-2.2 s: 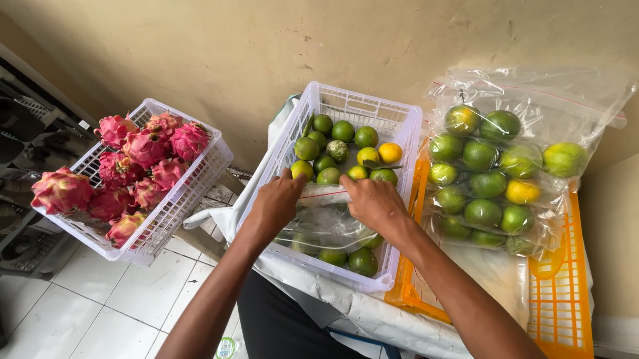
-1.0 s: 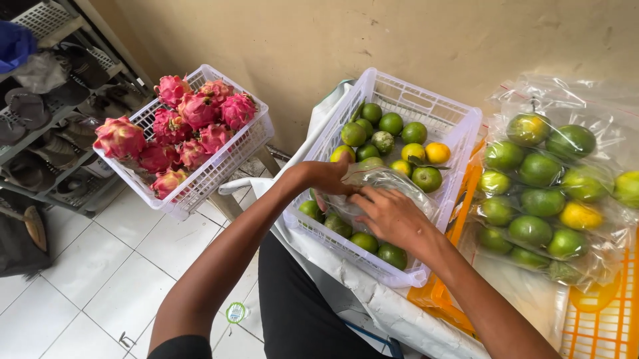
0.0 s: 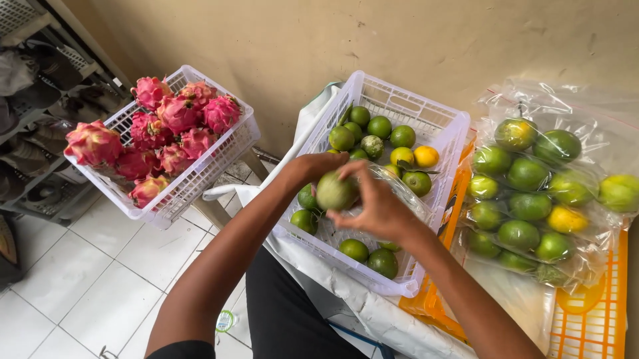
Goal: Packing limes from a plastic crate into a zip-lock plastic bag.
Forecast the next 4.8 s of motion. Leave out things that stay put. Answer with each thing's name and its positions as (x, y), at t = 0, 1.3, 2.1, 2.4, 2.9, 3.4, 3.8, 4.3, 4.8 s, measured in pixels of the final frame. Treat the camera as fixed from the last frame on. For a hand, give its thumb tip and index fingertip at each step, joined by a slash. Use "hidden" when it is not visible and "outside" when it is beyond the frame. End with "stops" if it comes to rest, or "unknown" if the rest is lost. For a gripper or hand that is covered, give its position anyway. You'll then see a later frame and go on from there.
clear zip-lock bag: (391, 197) (374, 219) (366, 219) (365, 219) (367, 220) (366, 222) (366, 221) (360, 224) (360, 226)
dull green lime: (336, 191) (356, 202) (345, 222) stops
green lime with yellow patch: (341, 139) (341, 139) (341, 139) (341, 139) (341, 139) (340, 138) (378, 152) (360, 214) (366, 215)
left hand: (338, 195)/(345, 162) (336, 210)/(353, 182) (344, 224)/(336, 200) (341, 222)/(335, 198) (335, 224)/(334, 198) (329, 226)/(334, 202) (332, 224)/(333, 202) (332, 225)/(332, 204) (334, 224)/(327, 208)
right hand: (334, 222)/(342, 179) (337, 213)/(360, 189) (343, 241)/(343, 205) (343, 238)/(341, 212) (377, 168)/(374, 151) (335, 147)/(334, 128) (384, 130)/(361, 129) (358, 235)/(348, 199) (367, 235)/(364, 205)

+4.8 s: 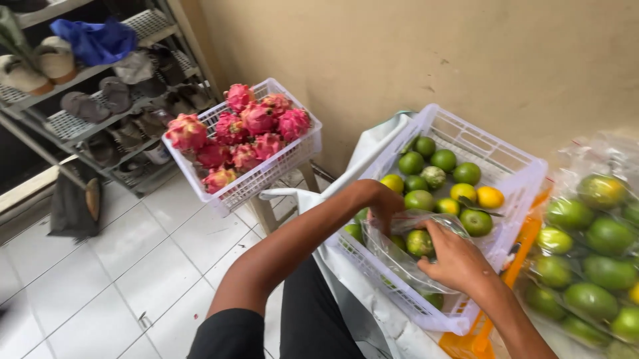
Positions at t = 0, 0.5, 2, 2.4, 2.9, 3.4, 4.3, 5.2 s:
green lime with yellow patch: (420, 242) (423, 247) (434, 231) (439, 230) (497, 234) (526, 232) (479, 223) (421, 248)
left hand: (389, 244)/(383, 227) (400, 252)/(389, 224) (382, 236)/(383, 226) (386, 236)/(386, 225) (389, 237)/(387, 225) (391, 237)/(390, 224) (391, 239)/(390, 226) (396, 244)/(388, 227)
right hand: (421, 261)/(422, 231) (425, 263)/(423, 241) (448, 216)/(433, 216) (447, 203)/(423, 220) (503, 204)/(478, 219) (547, 214)/(512, 210) (482, 207)/(465, 205) (416, 245)/(414, 241)

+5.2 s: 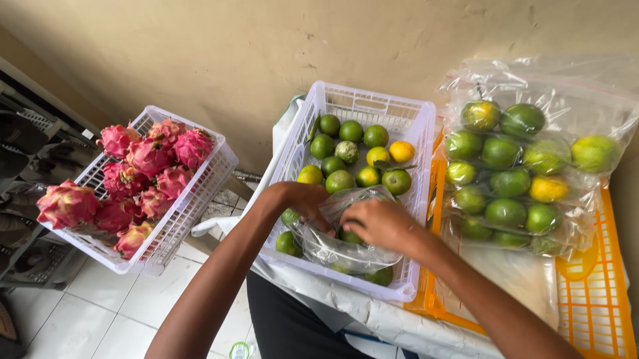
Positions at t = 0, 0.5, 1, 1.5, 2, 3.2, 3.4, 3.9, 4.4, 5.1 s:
clear zip-lock bag: (349, 231) (354, 231) (357, 232) (355, 231) (350, 236) (357, 238) (357, 240) (359, 242) (355, 238) (351, 231)
bright green lime: (339, 182) (336, 181) (366, 158) (420, 180) (367, 217) (373, 219) (371, 223) (372, 223) (370, 222) (359, 226)
left hand: (329, 237)/(320, 220) (330, 237)/(321, 216) (334, 236)/(323, 220) (338, 233)/(324, 218) (345, 233)/(325, 216) (375, 245)/(348, 209) (378, 250)/(347, 212) (372, 252)/(353, 216) (356, 254)/(340, 208) (334, 240)/(305, 207)
right hand: (347, 232)/(344, 227) (318, 179)/(333, 165) (355, 164)/(350, 141) (430, 156)/(398, 158) (361, 241)/(362, 216) (373, 238)/(370, 208) (381, 237)/(365, 207) (371, 240)/(363, 204) (382, 235)/(360, 207) (384, 197)/(391, 195)

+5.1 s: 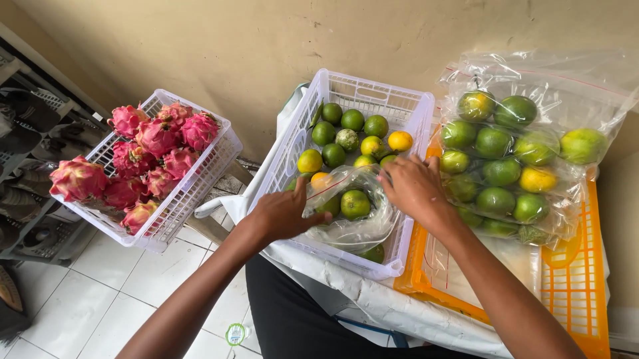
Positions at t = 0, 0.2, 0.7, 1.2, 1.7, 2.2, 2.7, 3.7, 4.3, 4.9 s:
clear zip-lock bag: (347, 209) (351, 202) (355, 213) (339, 181) (347, 175) (352, 155) (344, 100) (342, 100) (339, 75) (362, 126)
dull green lime: (326, 204) (327, 205) (320, 214) (312, 225) (314, 217) (312, 219) (280, 195) (298, 184) (305, 173) (323, 143)
green lime with yellow patch: hidden hidden hidden hidden (339, 207) (340, 211) (314, 193) (333, 186) (341, 172) (356, 143)
bright green lime: (354, 204) (355, 204) (354, 209) (351, 205) (367, 206) (367, 207) (346, 189) (371, 187) (376, 166) (381, 143)
left hand: (330, 216)/(305, 185) (322, 230)/(313, 186) (329, 238)/(326, 213) (301, 158)/(291, 154) (288, 180)/(280, 120) (290, 166)/(302, 163) (237, 70)/(243, 58) (257, 44)/(256, 41) outside/(235, 7) (278, 134)/(289, 126)
right hand: (380, 180)/(387, 179) (395, 160)/(394, 161) (384, 255)/(386, 210) (390, 156)/(390, 158) (413, 179)/(406, 122) (410, 111)/(416, 108) (462, 10)/outside outside/(482, 13) outside (489, 94)/(482, 93)

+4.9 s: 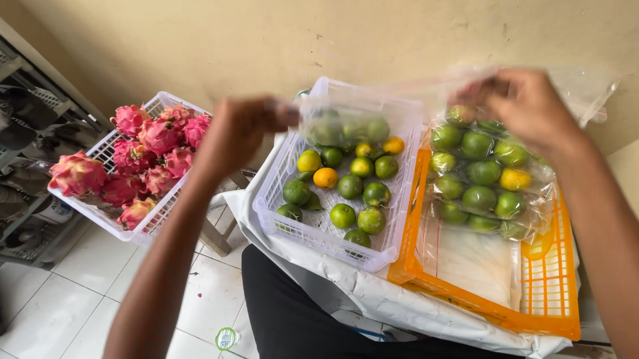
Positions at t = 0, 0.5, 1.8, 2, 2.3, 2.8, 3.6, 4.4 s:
clear zip-lock bag: (359, 115) (352, 165) (376, 143) stops
dull green lime: (324, 130) (323, 130) (335, 120) stops
green lime with yellow patch: (353, 130) (348, 127) (360, 117) stops
bright green lime: (375, 130) (370, 125) (382, 116) stops
left hand: (286, 118)/(295, 112) (315, 216)/(314, 213) (338, 193)/(339, 188) (338, 193)/(338, 188) (338, 192)/(339, 192) (341, 196)/(339, 193) (338, 192)/(335, 189) (337, 190)/(338, 188)
right hand: (466, 90)/(460, 89) (408, 209)/(417, 179) (346, 192)/(348, 188) stops

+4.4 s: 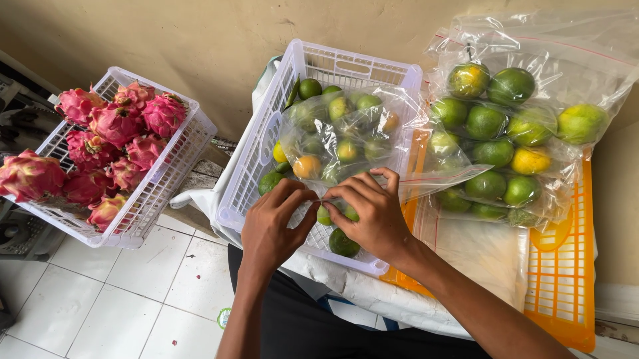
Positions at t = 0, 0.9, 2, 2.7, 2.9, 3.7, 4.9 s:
clear zip-lock bag: (359, 146) (356, 146) (350, 149) (349, 149) stops

